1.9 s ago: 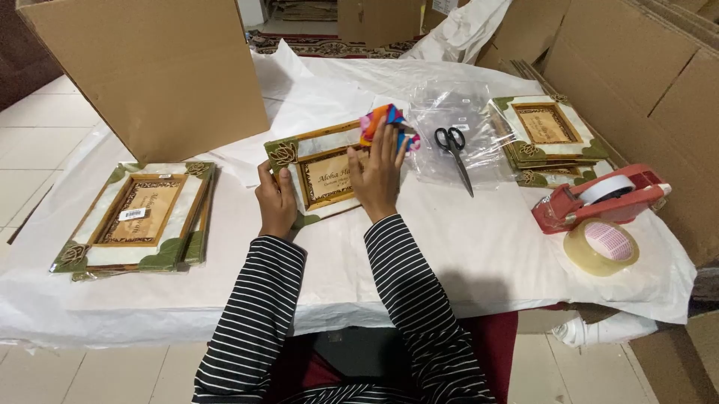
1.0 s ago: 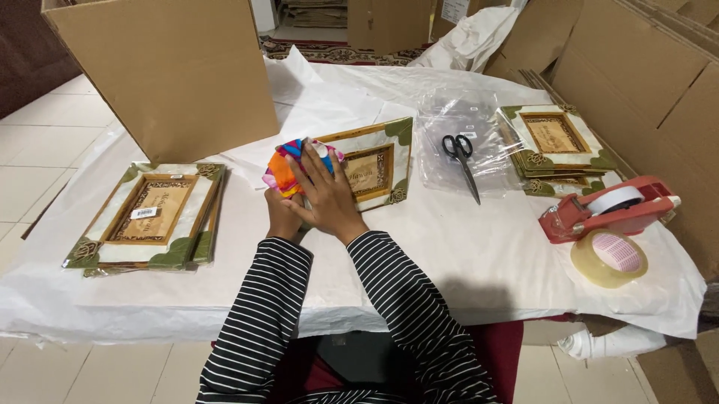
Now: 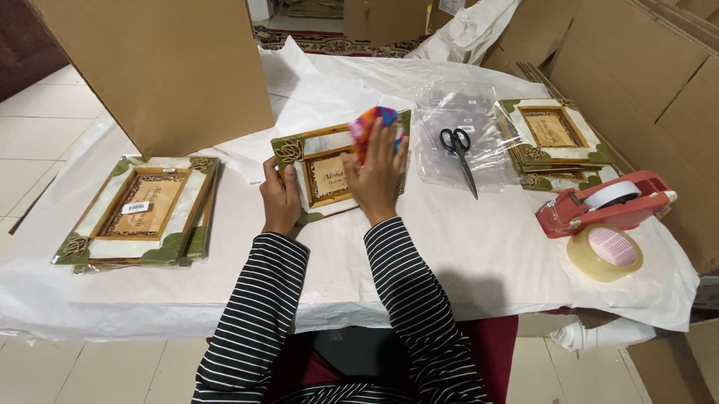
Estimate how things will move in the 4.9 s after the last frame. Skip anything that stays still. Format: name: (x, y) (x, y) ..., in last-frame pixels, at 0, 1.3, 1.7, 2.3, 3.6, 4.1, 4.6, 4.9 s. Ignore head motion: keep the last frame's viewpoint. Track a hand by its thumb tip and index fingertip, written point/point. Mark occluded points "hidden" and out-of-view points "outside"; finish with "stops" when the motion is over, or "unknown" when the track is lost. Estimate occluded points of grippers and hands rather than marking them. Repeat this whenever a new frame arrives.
multicolored cloth: (375, 128) (334, 145) (320, 149) (366, 134) (381, 147) (377, 154) (380, 165) (379, 169)
right hand: (344, 154)/(378, 118) (309, 179)/(329, 133) (302, 185)/(315, 139) (338, 159)/(363, 122) (339, 161)/(385, 140) (331, 168)/(379, 149) (340, 162)/(387, 159) (341, 164)/(387, 163)

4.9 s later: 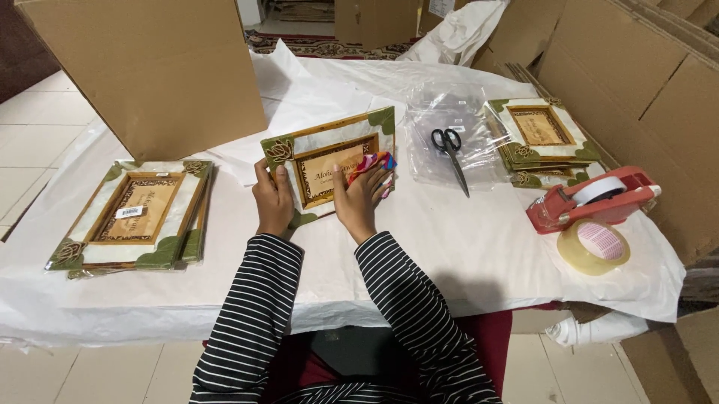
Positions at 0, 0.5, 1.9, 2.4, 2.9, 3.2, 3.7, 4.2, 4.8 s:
multicolored cloth: (372, 171) (372, 172) (380, 157) (373, 147) (374, 159) (384, 161) (341, 141) (381, 128) (334, 137)
right hand: (334, 166)/(380, 164) (335, 167)/(378, 166) (370, 156)/(396, 141) (369, 151)/(387, 123) (378, 152)/(380, 133) (393, 149)/(406, 142) (305, 186)/(315, 145) (329, 164)/(361, 128) (294, 187)/(310, 140)

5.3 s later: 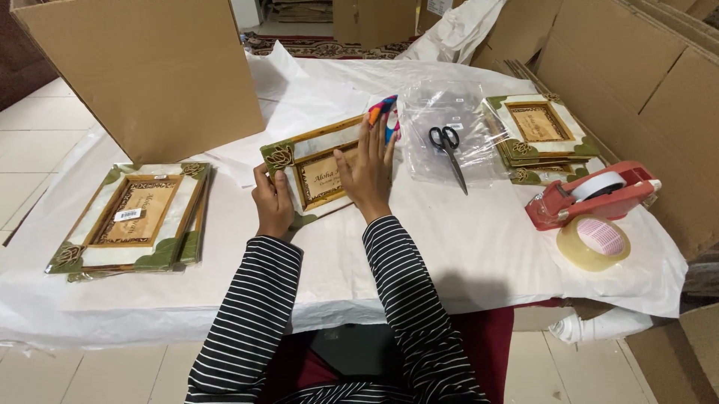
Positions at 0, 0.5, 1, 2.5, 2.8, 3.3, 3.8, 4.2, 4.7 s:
multicolored cloth: (384, 117) (391, 118) (386, 123) (288, 160) (297, 173) (287, 187) (302, 221) (302, 221) (330, 204)
left hand: (277, 174)/(280, 164) (278, 174)/(281, 166) (279, 173)/(282, 164) (267, 184)/(277, 163) (268, 183)/(276, 163) (266, 180)/(275, 161) (284, 170)/(275, 160) (295, 170)/(273, 160) (294, 168)/(274, 160)
right hand: (335, 150)/(365, 115) (344, 145)/(376, 111) (336, 152)/(368, 119) (266, 214)/(279, 191) (292, 210)/(293, 193) (284, 228)/(289, 207) (303, 275)/(300, 236) (300, 273)/(304, 240) (319, 221)/(334, 213)

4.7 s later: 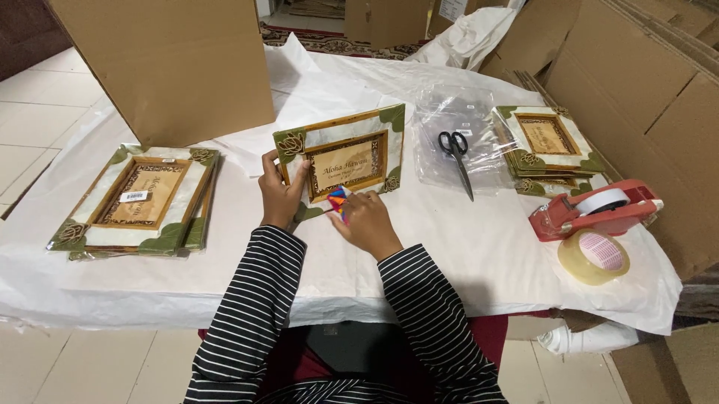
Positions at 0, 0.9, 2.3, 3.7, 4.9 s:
multicolored cloth: (339, 200) (393, 180) (404, 125) (336, 130) (401, 124)
right hand: (327, 217)/(342, 209) (383, 192)/(393, 190) (367, 140)/(404, 112) (300, 181)/(308, 144) (368, 140)/(390, 116)

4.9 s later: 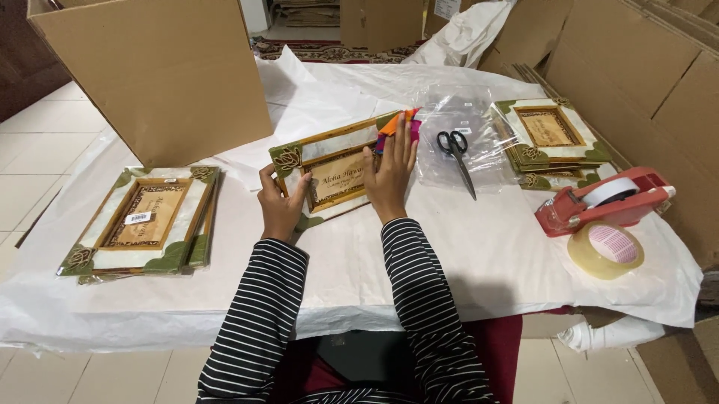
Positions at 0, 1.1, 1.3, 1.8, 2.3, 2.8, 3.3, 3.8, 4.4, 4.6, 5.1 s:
multicolored cloth: (399, 129) (399, 130) (399, 131) (367, 130) (391, 131) (377, 132) (348, 140) (395, 131) (341, 142) (357, 138) (387, 133)
right hand: (366, 147)/(387, 121) (372, 148)/(392, 121) (371, 148)/(389, 122) (328, 168)/(344, 131) (350, 154)/(373, 123) (338, 164)/(359, 128) (317, 183)/(327, 145) (362, 154)/(380, 124) (308, 192)/(320, 164) (323, 179)/(335, 143) (349, 160)/(370, 127)

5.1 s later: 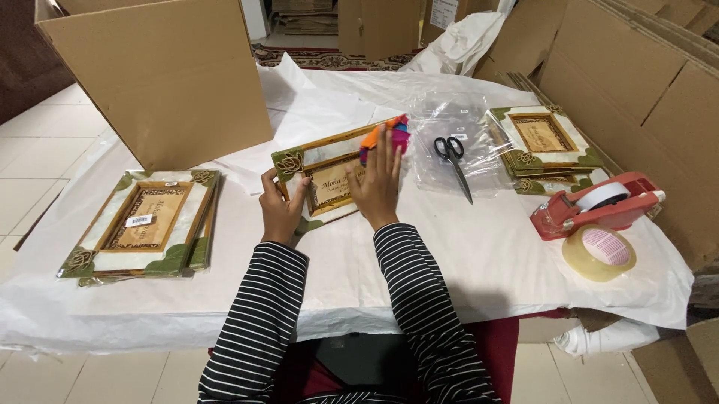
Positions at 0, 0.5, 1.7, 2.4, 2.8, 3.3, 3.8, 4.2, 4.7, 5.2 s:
multicolored cloth: (385, 137) (382, 134) (393, 139) (410, 146) (403, 138) (396, 138) stops
left hand: (309, 179)/(285, 169) (307, 179)/(283, 169) (305, 179)/(283, 170) (304, 180)/(285, 174) (299, 182)/(294, 179) (301, 184)/(289, 163) (302, 178)/(278, 148) stops
right hand: (348, 164)/(369, 131) (339, 163)/(361, 129) (365, 153)/(386, 137) (396, 149)/(403, 138) (377, 155)/(400, 132) (359, 163)/(377, 139) stops

